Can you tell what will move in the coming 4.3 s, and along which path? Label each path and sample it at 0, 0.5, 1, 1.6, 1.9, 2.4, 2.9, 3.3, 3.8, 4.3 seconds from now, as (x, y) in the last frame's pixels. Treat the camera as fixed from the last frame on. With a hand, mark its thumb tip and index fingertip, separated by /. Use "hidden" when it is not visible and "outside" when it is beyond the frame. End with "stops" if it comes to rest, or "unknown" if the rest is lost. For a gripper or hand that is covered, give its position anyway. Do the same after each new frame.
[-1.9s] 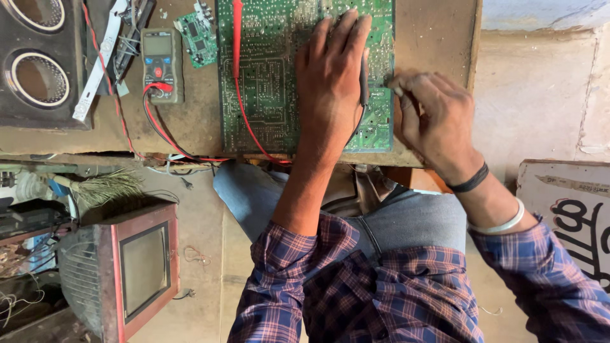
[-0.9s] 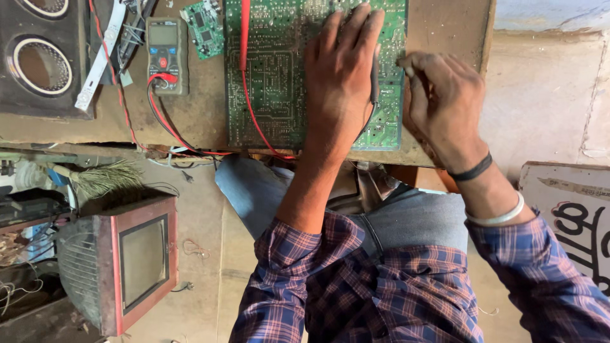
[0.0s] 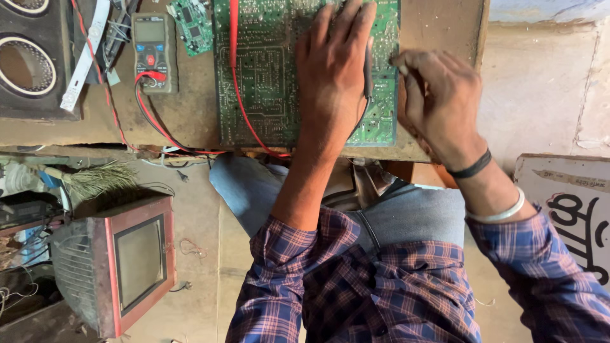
small thin metal scraping tool: (395, 60) (393, 52) (394, 54) (395, 61) (425, 50) (443, 52) (414, 60) (393, 55) (395, 54) (393, 42)
right hand: (411, 65)/(401, 65) (412, 63)/(403, 59) (411, 63)/(402, 59) (406, 67)/(404, 62) (427, 50)/(441, 38) (420, 57)/(419, 51) (409, 62)/(414, 54) (397, 64)/(400, 53) (399, 61)/(405, 51) (403, 51)/(404, 51)

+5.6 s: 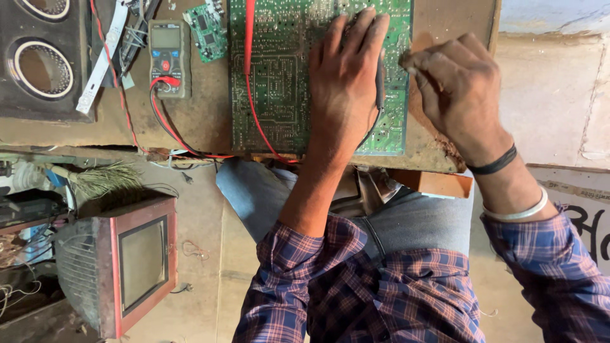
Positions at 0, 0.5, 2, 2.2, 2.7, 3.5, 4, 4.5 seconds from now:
small thin metal scraping tool: (405, 60) (407, 52) (404, 96) (408, 66) (404, 98) (404, 91) (407, 67) (406, 58)
right hand: (419, 65)/(415, 68) (419, 56)/(414, 54) (414, 101)/(416, 100) (417, 71)/(424, 76) (410, 104)/(414, 103) (407, 97)/(411, 97) (411, 71)/(417, 74) (412, 62)/(418, 67)

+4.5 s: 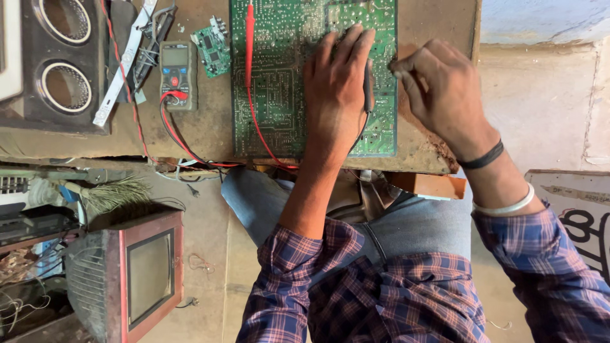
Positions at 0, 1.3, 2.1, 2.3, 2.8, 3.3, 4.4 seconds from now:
small thin metal scraping tool: (394, 67) hidden hidden hidden hidden hidden (417, 71)
left hand: (367, 66)/(367, 28) (373, 62)/(375, 31) (367, 75)/(369, 45) (367, 77)/(370, 44) (372, 69)/(374, 38) (374, 65)/(373, 36) (365, 61)/(362, 25)
right hand: (399, 70)/(405, 74) (398, 120)/(398, 100) (388, 114)/(394, 105) (390, 93)/(397, 84) (393, 123)/(399, 112) (392, 131)/(392, 120) (424, 73)/(414, 68)

